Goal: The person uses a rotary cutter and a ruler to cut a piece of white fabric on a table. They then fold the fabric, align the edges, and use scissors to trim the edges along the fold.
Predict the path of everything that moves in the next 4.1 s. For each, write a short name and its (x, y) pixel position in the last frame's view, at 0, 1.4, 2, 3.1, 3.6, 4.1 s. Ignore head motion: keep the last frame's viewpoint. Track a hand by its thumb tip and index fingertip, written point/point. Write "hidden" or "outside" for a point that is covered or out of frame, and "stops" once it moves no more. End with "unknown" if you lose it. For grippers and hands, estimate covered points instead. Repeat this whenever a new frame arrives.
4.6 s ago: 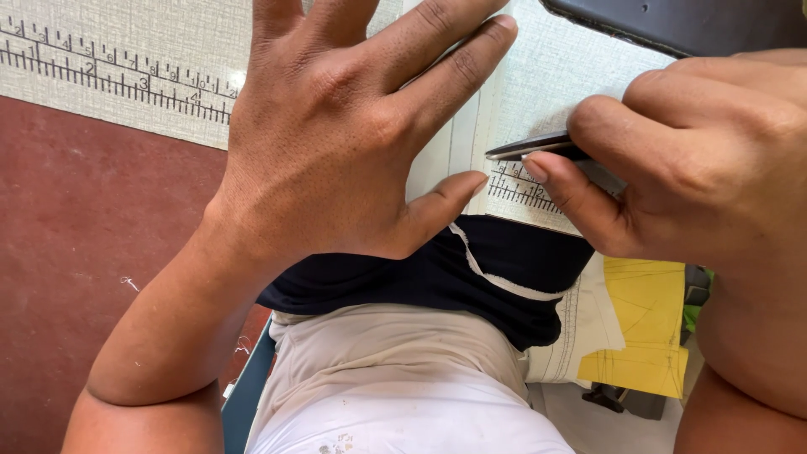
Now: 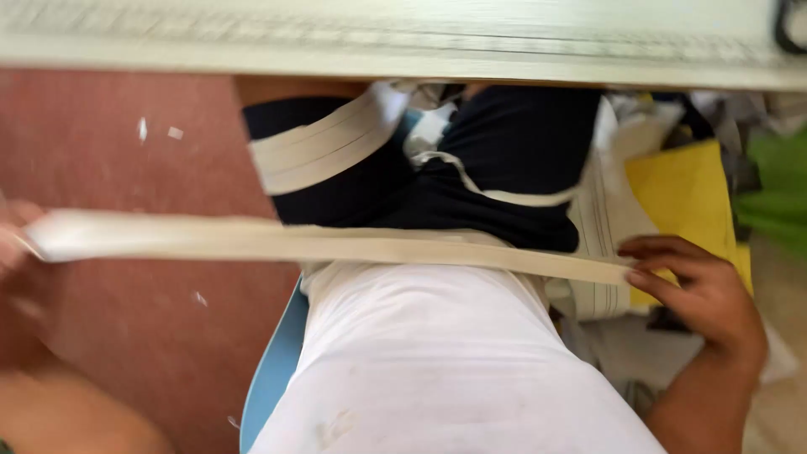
long plain cream fabric band: (334, 243) (393, 242) stops
cream garment piece with stitched white band: (599, 240) (635, 209) (706, 207) (656, 225) (667, 247) (663, 236)
thin white fabric offcut: (492, 194) (519, 142) (593, 164) stops
left hand: (63, 267)/(51, 262) (436, 103)/(442, 101) (616, 251)/(619, 225) (643, 226)/(649, 208) (649, 257)/(663, 243) (652, 251)/(659, 243)
right hand: (624, 278)/(620, 271) (695, 231)/(693, 234) (754, 240)/(751, 233) (702, 309)/(708, 296) (753, 244)/(745, 253) outside

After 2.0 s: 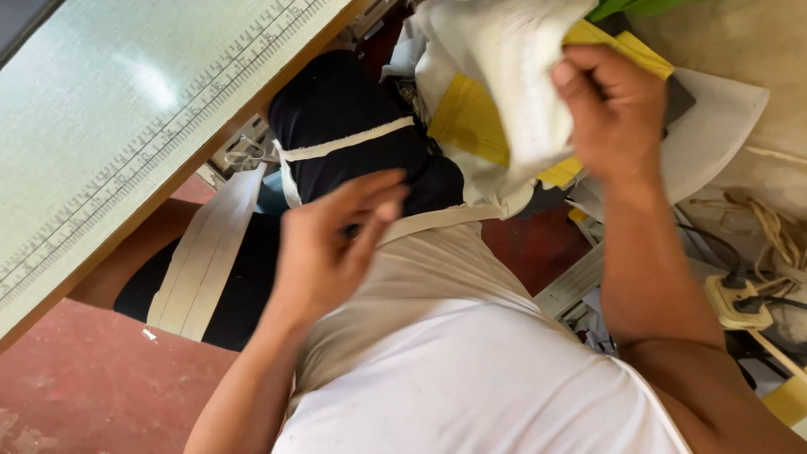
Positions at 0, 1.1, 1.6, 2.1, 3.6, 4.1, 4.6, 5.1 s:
cream garment piece with stitched white band: (504, 76) (397, 162) (390, 187) (379, 181) (251, 159) (157, 168) (142, 200) (106, 196)
left hand: (388, 207)/(395, 175) (347, 192)/(357, 166) (357, 219)/(379, 189) (338, 220)/(364, 197) (140, 229)/(167, 165) (171, 267)/(154, 212) (187, 319)/(204, 273) (215, 311)/(218, 302)
right hand: (555, 74)/(553, 68) (452, 217)/(452, 200) (382, 162)/(415, 159) outside/(522, 4) unknown

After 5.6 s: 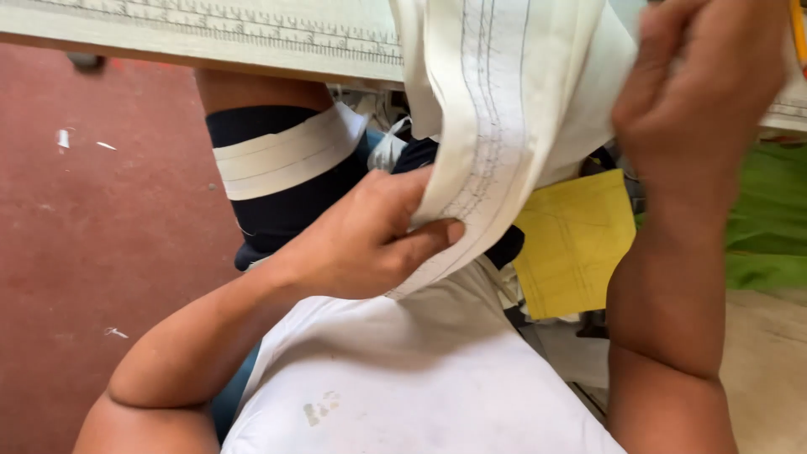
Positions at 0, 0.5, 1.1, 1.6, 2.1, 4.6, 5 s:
cream garment piece with stitched white band: (504, 101) (499, 82) (480, 101) (470, 90) (469, 89) (412, 108) (404, 133)
left hand: (458, 235)/(477, 215) (456, 239)/(473, 205) (439, 180)/(389, 213) (437, 178)/(380, 211) (433, 172)/(372, 208) (336, 205)/(339, 231) (357, 169)/(389, 209)
right hand: (650, 88)/(635, 83) (508, 159)/(485, 141) (502, 164)/(518, 169) (471, 165)/(494, 179) (454, 161)/(469, 152) (607, 169)/(615, 161) (391, 233)/(394, 226)

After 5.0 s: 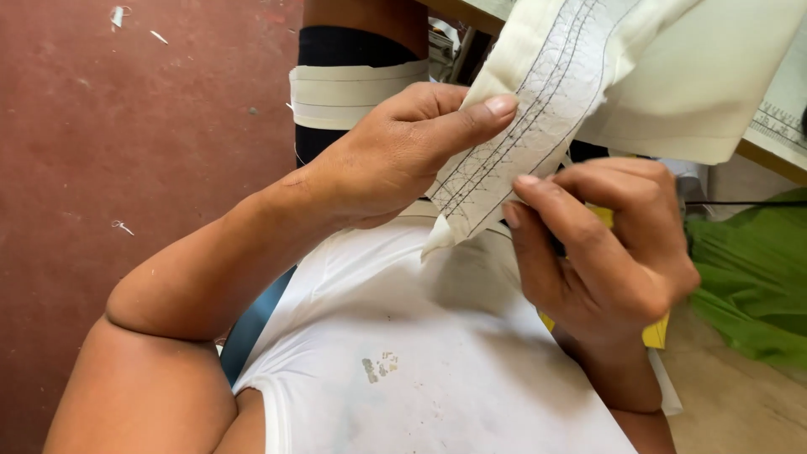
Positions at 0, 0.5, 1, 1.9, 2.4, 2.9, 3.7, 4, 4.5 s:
cream garment piece with stitched white band: (586, 76) (617, 87) (640, 86) (687, 72) (664, 91) (661, 89) (629, 97) (649, 95) (642, 97)
left hand: (513, 104)/(520, 161) (569, 144)/(541, 186) (580, 108)/(601, 147) (613, 126)/(586, 178) (634, 172)/(545, 216) (622, 163)/(541, 204) (612, 162)/(543, 203) (615, 171)/(531, 206) (616, 171)/(535, 201)
right hand: (518, 187)/(522, 181) (556, 153)/(551, 172) (544, 186)/(580, 157) (647, 172)/(640, 180) (731, 157)/(714, 163) (644, 172)/(646, 192) (692, 209)/(707, 193) (651, 192)/(661, 198) (656, 190)/(652, 193)

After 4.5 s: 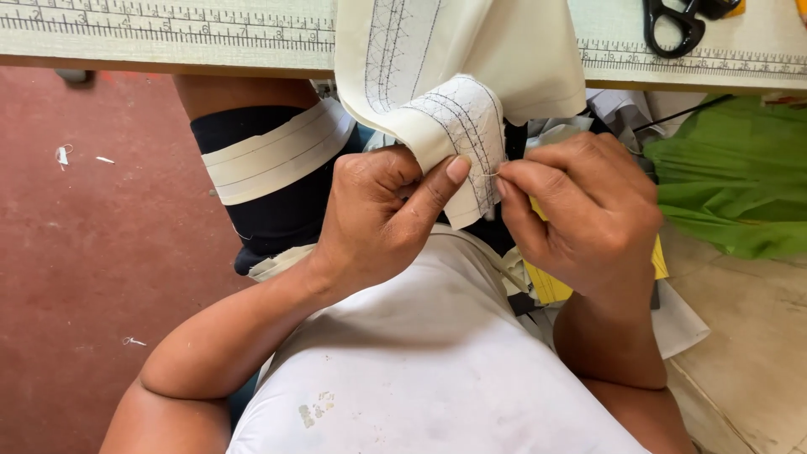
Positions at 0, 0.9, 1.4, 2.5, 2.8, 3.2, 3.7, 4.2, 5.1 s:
cream garment piece with stitched white band: (451, 95) (445, 81) (443, 84) (473, 58) (468, 62) (477, 66) (482, 63) (491, 61) (508, 76)
left hand: (461, 166)/(408, 215) (455, 160)/(412, 202) (457, 150)/(461, 197) (547, 144)/(452, 169) (537, 142)/(453, 172) (527, 124)/(440, 165) (534, 139)/(454, 165) (523, 125)/(434, 159) (533, 189)/(518, 193)
right hand: (504, 168)/(507, 170) (489, 190)/(494, 191) (487, 221)/(514, 183) (546, 138)/(547, 167) (537, 143)/(542, 177) (610, 172)/(613, 165) (560, 176)/(556, 178) (573, 154)/(568, 141) (665, 190)/(639, 168)

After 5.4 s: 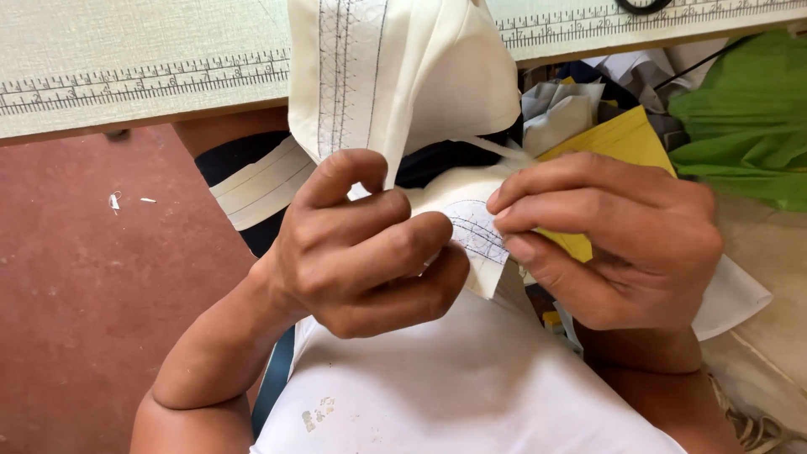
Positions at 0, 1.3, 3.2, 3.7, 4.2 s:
cream garment piece with stitched white band: (410, 107) (399, 124) (187, 371) (338, 237) (349, 222)
left hand: (444, 229)/(432, 262) (435, 222)/(421, 264) outside (335, 238)/(329, 123) (356, 218)/(373, 198)
right hand: (504, 223)/(503, 220) (533, 237)/(526, 236) (412, 232)/(408, 228) (432, 193)/(428, 180) (467, 171)/(449, 107)

